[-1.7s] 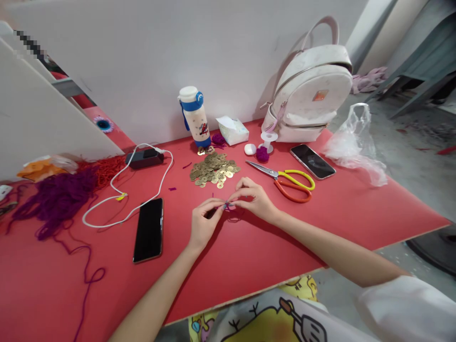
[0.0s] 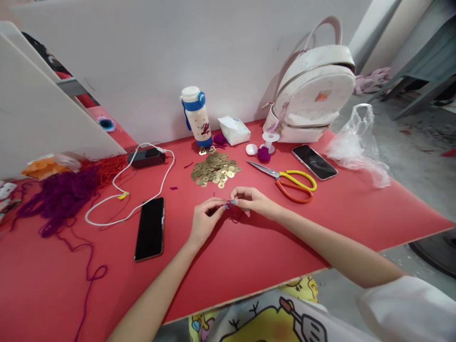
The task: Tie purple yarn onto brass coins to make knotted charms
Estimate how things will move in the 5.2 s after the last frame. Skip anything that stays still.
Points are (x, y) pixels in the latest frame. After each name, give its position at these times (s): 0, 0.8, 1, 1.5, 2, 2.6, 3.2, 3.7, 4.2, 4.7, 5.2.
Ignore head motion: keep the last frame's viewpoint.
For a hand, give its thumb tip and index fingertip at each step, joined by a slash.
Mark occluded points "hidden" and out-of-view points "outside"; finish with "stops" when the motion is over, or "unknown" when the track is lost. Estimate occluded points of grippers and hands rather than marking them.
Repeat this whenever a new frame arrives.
short purple yarn strand: (231, 206) (234, 210) (232, 206) (226, 203) (229, 205) (229, 202) (232, 204) (232, 203) (227, 200) (226, 197) (230, 200)
left hand: (226, 206)/(229, 206) (232, 212)/(231, 215) (229, 208)/(227, 210) (225, 205)/(224, 205) (234, 213)/(234, 214) (225, 206)/(226, 206) (230, 211)/(226, 211) (229, 208)/(230, 204) (218, 200)/(218, 203) (220, 202)/(221, 204) (229, 213)/(232, 215)
right hand: (231, 203)/(233, 204) (243, 178)/(242, 184) (237, 187)/(234, 177) (224, 214)/(228, 217) (227, 221)/(222, 220) (234, 198)/(228, 199) (237, 192)/(237, 205) (243, 184)/(244, 196) (245, 181)/(248, 186) (224, 216)/(224, 221) (233, 201)/(232, 208)

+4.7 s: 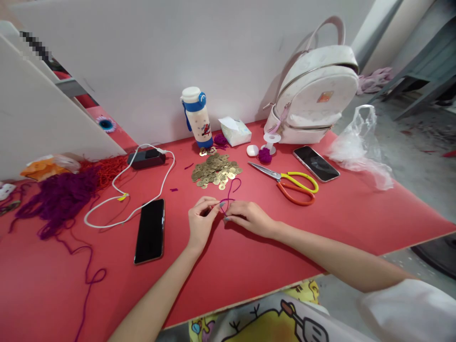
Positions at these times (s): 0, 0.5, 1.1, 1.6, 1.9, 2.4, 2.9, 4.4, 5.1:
short purple yarn strand: (227, 199) (231, 202) (232, 206) (230, 206) (237, 215) (230, 213) (234, 211) (222, 203) (229, 210)
left hand: (221, 204)/(222, 206) (230, 215)/(233, 217) (225, 206)/(223, 209) (226, 209)/(225, 213) (236, 221)/(235, 226) (226, 212)/(226, 213) (229, 209)/(230, 212) (223, 205)/(223, 206) (228, 210)/(230, 211)
right hand: (226, 219)/(225, 223) (234, 203)/(233, 211) (240, 195)/(240, 204) (233, 218)/(230, 222) (235, 201)/(236, 211) (230, 211)/(229, 219) (237, 202)/(237, 210) (224, 222)/(224, 223) (237, 208)/(233, 222)

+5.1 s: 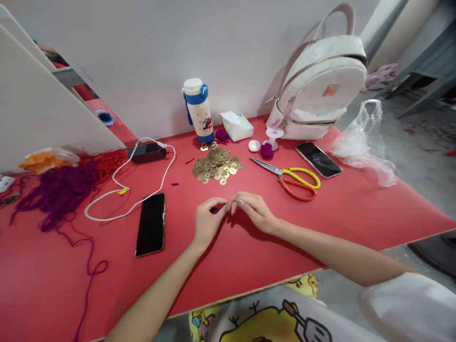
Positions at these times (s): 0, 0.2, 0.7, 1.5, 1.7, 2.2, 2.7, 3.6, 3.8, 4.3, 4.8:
right hand: (239, 201)/(233, 216) (244, 189)/(239, 203) (242, 193)/(243, 210) (252, 185)/(248, 205) (238, 193)/(236, 198) (232, 200)/(231, 200) (232, 203)/(232, 203) (233, 200)/(232, 203) (233, 199)/(234, 203) (234, 197)/(232, 198) (236, 199)/(241, 209)

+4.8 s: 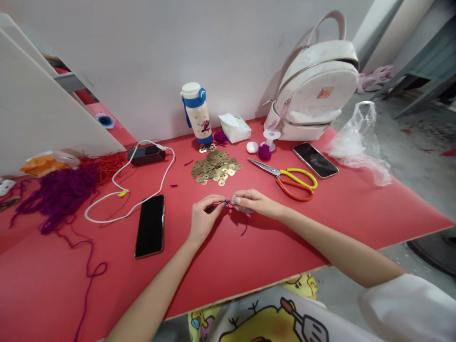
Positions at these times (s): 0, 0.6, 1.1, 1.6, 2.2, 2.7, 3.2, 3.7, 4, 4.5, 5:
left hand: (225, 203)/(227, 202) (223, 203)/(224, 202) (227, 205)/(226, 204) (233, 209)/(232, 211) (228, 206)/(225, 204) (230, 206)/(229, 203) (224, 200)/(224, 201) (222, 198)/(224, 204) (231, 209)/(231, 211) (223, 209)/(226, 212) (225, 203)/(226, 209)
right hand: (234, 199)/(239, 210) (245, 181)/(244, 174) (227, 211)/(226, 218) (231, 213)/(232, 218) (238, 190)/(241, 206) (246, 182)/(251, 198) (248, 175)/(249, 177) (230, 205)/(230, 210) (233, 200)/(234, 208) (229, 209)/(229, 216) (229, 208)/(233, 203)

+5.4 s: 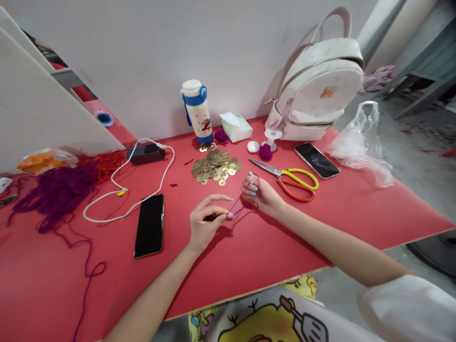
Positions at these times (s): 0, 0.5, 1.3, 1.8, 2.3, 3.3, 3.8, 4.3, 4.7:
short purple yarn strand: (234, 208) (224, 201) (222, 202) (222, 200) (231, 203) (233, 203) (232, 207) (232, 202) (234, 200)
left hand: (231, 212)/(230, 218) (216, 197)/(218, 200) (217, 198)/(218, 203) (220, 200)/(221, 204) (226, 202)/(228, 204) (227, 203)/(230, 203) (228, 205)/(232, 208) (228, 203)/(230, 204) (228, 205)/(230, 204)
right hand: (246, 172)/(253, 186) (245, 184)/(239, 184) (228, 210)/(220, 210) (223, 221)/(219, 220) (236, 197)/(239, 208) (239, 193)/(240, 204) (230, 203)/(231, 204) (233, 197)/(236, 197) (246, 176)/(248, 178)

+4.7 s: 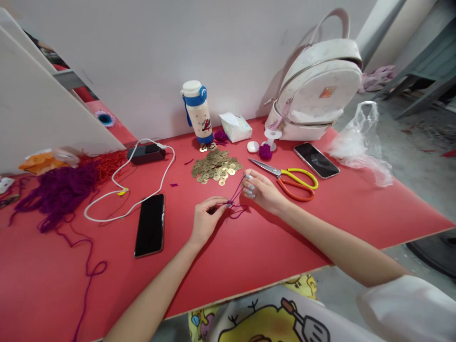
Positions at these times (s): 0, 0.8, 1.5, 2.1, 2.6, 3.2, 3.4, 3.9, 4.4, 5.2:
left hand: (228, 204)/(230, 203) (227, 205)/(229, 204) (228, 205)/(228, 204) (228, 206)/(225, 207) (228, 205)/(224, 208) (226, 202)/(226, 201) (225, 201)/(226, 201) (224, 202)/(225, 204) (224, 201)/(224, 204) (217, 196)/(215, 198)
right hand: (246, 175)/(247, 177) (228, 208)/(226, 210) (235, 195)/(229, 198) (241, 187)/(241, 200) (246, 180)/(246, 194) (247, 176)/(245, 174) (250, 176)/(250, 169) (226, 209)/(228, 212) (231, 203)/(228, 200) (228, 209)/(227, 200)

